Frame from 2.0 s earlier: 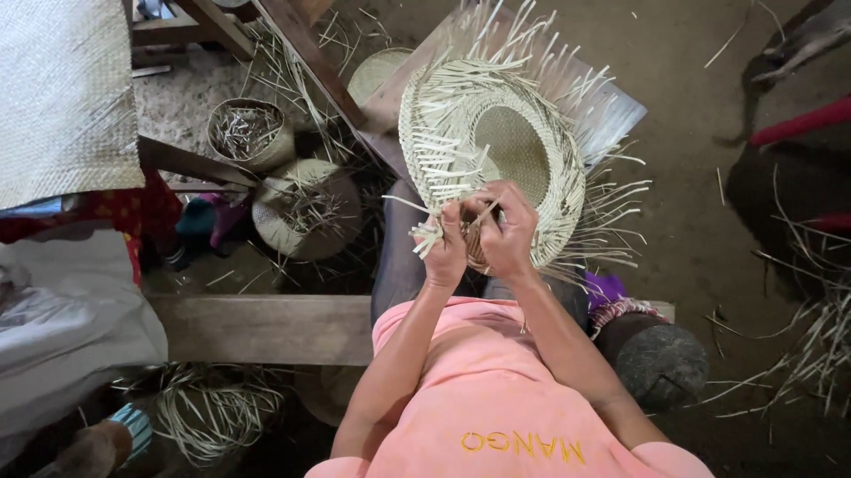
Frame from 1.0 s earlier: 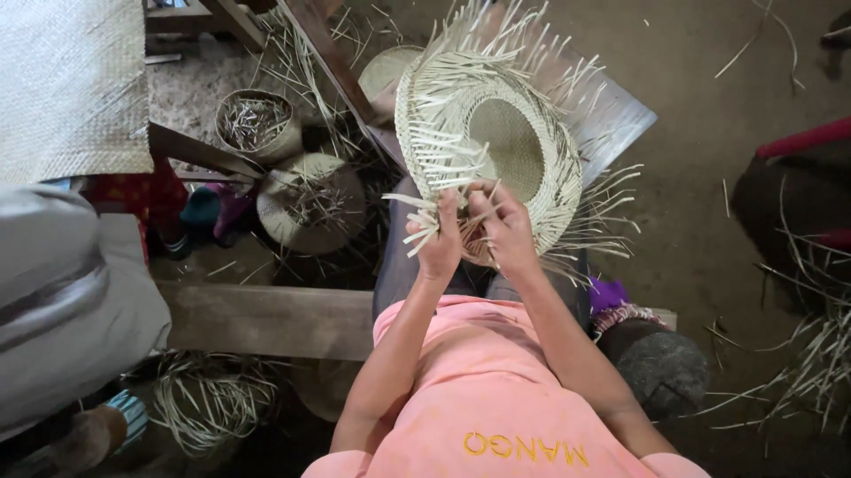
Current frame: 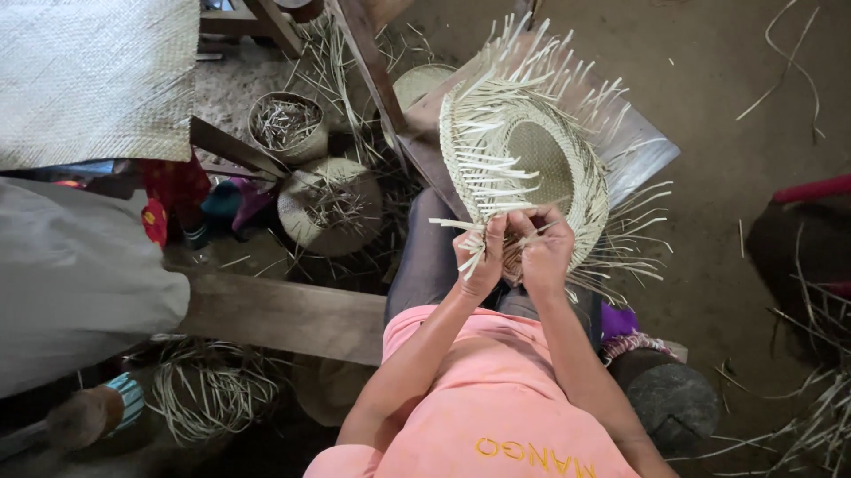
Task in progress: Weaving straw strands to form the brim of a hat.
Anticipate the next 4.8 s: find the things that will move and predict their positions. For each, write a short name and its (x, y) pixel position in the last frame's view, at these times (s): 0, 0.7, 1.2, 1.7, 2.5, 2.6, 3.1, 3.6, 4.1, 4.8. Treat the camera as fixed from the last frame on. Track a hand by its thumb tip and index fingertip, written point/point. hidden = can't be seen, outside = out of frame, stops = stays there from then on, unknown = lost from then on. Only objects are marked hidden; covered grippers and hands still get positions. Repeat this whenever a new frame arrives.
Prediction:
left hand: (496, 218)/(505, 228) (497, 216)/(508, 230) (507, 225)/(506, 239) (473, 216)/(486, 228) (492, 232)/(499, 242) (491, 236)/(497, 248) (490, 224)/(507, 233) (498, 235)/(503, 245) (491, 222)/(504, 226) (495, 236)/(502, 262)
right hand: (513, 210)/(522, 213) (501, 215)/(507, 214) (515, 213)/(516, 218) (502, 218)/(501, 217) (515, 220)/(519, 223) (516, 222)/(520, 223) (504, 225)/(513, 225) (522, 214)/(527, 218) (507, 225)/(511, 222) (529, 223)/(534, 219)

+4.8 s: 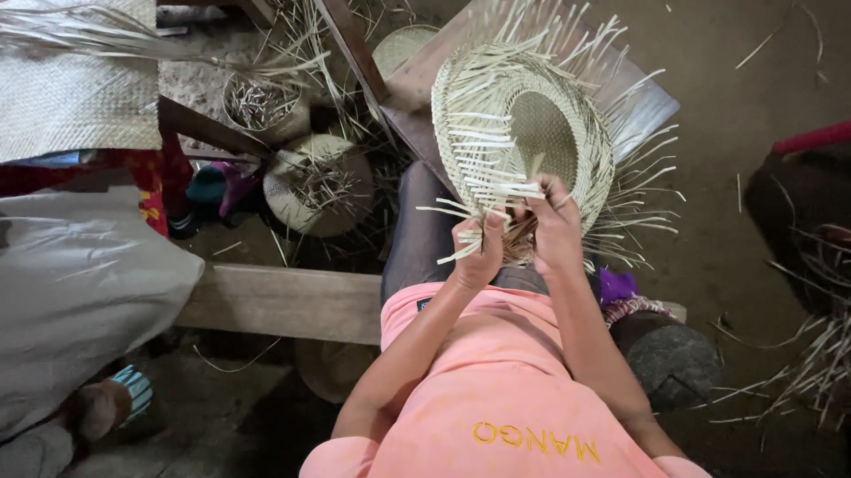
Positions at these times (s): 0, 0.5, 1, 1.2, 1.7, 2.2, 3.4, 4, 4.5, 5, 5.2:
partly woven straw hat: (524, 146) (526, 145) (525, 147) (531, 146) (539, 146) (536, 149) (543, 148) (543, 145) (530, 147) stops
left hand: (489, 211)/(498, 237) (490, 208)/(511, 220) (494, 216)/(495, 222) (484, 204)/(489, 199) (491, 207)/(501, 222) (491, 212)/(501, 223) (505, 208)/(522, 227) (493, 194)/(501, 190) (503, 196)/(511, 199) (497, 209)/(495, 193) (502, 212)/(509, 205)
right hand: (525, 195)/(530, 191) (502, 202)/(505, 200) (516, 197)/(524, 187) (505, 196)/(506, 189) (502, 204)/(513, 195) (517, 202)/(522, 197) (516, 208)/(524, 199) (513, 201)/(523, 196) (508, 205)/(515, 206) (520, 203)/(522, 202) (511, 222)/(519, 220)

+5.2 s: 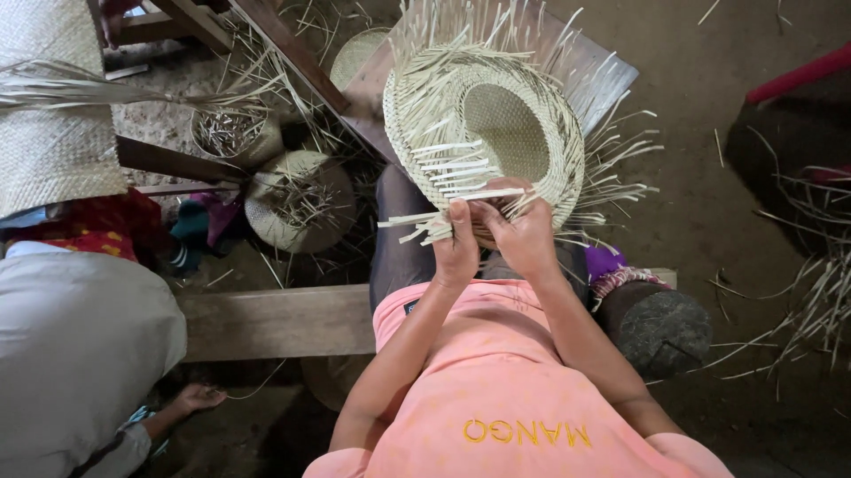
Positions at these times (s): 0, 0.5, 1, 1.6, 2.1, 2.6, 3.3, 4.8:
left hand: (470, 207)/(477, 198) (474, 205)/(469, 181) (481, 210)/(492, 209) (462, 194)/(476, 198) (463, 197)/(484, 217) (464, 197)/(488, 219) (480, 206)/(477, 198) (480, 202)/(499, 216)
right hand: (477, 217)/(485, 213) (483, 197)/(483, 187) (491, 201)/(490, 197) (472, 196)/(478, 194) (477, 193)/(483, 190) (484, 188)/(488, 187) (482, 182)/(488, 174) (488, 196)/(493, 190)

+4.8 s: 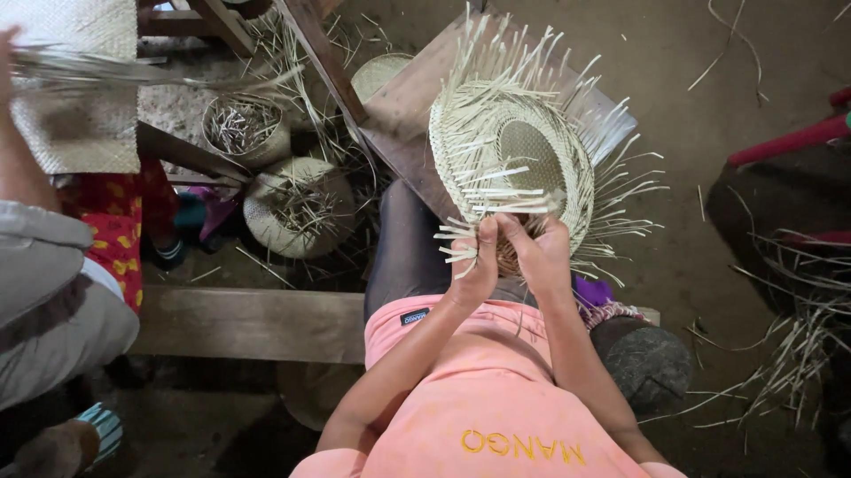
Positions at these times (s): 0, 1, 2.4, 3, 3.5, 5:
partly woven straw hat: (512, 173) (514, 140) (495, 156) (505, 158) (501, 162) (507, 159)
left hand: (489, 220)/(505, 236) (496, 181)/(502, 187) (484, 212)/(497, 227) (474, 209)/(489, 209) (486, 220)/(496, 235) (500, 227)/(508, 232)
right hand: (501, 214)/(506, 209) (518, 186)/(513, 186) (485, 209)/(489, 213) (487, 204)/(490, 207) (499, 209)/(506, 213) (505, 205)/(511, 208)

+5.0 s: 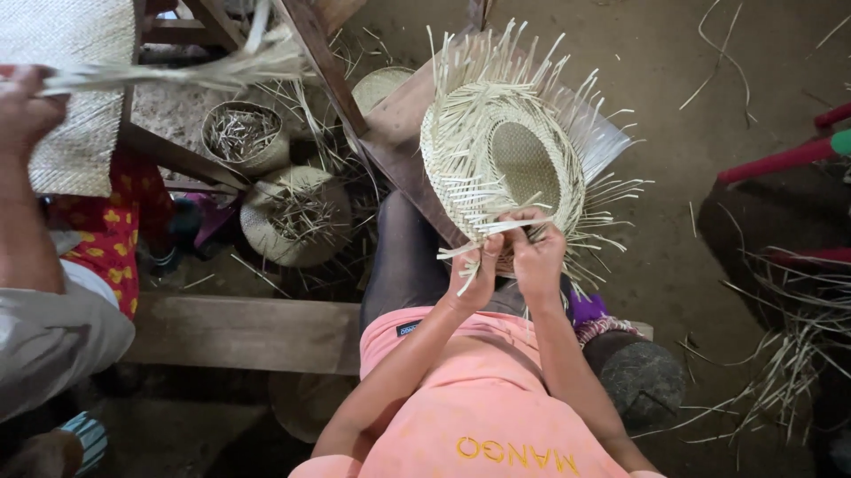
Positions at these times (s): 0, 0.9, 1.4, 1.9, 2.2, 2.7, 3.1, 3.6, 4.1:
left hand: (495, 240)/(503, 244) (493, 233)/(498, 231) (491, 228)/(503, 225) (495, 241)/(506, 253) (486, 232)/(497, 243) (500, 239)/(507, 260) (497, 232)/(517, 240) (503, 245)/(501, 245) (496, 225)/(512, 238)

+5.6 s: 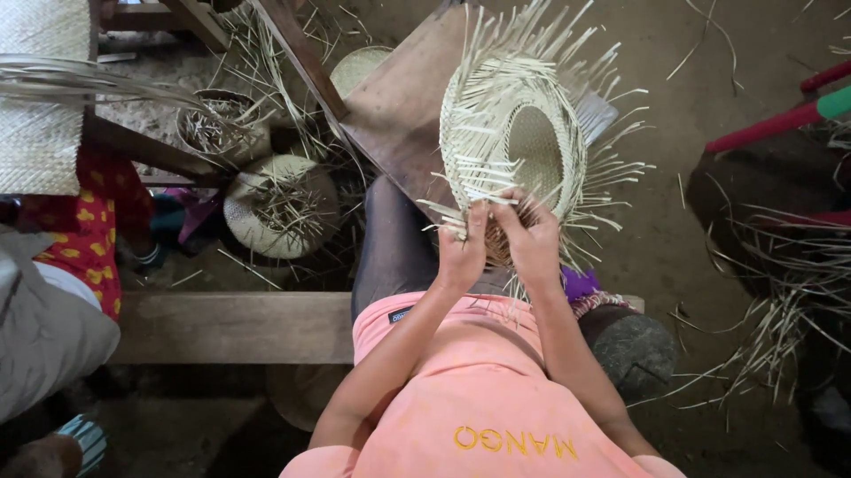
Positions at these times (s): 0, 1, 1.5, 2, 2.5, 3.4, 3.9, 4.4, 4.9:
partly woven straw hat: (513, 154) (510, 152) (518, 154) (491, 135) (490, 131) (484, 137) (490, 131) (486, 136) (490, 140)
left hand: (480, 212)/(489, 227) (494, 218)/(503, 227) (487, 206)/(490, 204) (458, 203)/(469, 233) (460, 189)/(474, 202) (471, 194)/(487, 207) (461, 184)/(473, 187) (477, 190)/(485, 182) (474, 193)/(488, 186)
right hand: (495, 202)/(497, 205) (501, 212)/(503, 209) (496, 207)/(495, 208) (489, 190)/(488, 191) (478, 189)/(482, 186) (489, 186)/(488, 183) (488, 173)/(484, 181) (492, 184)/(493, 192) (481, 189)/(490, 189)

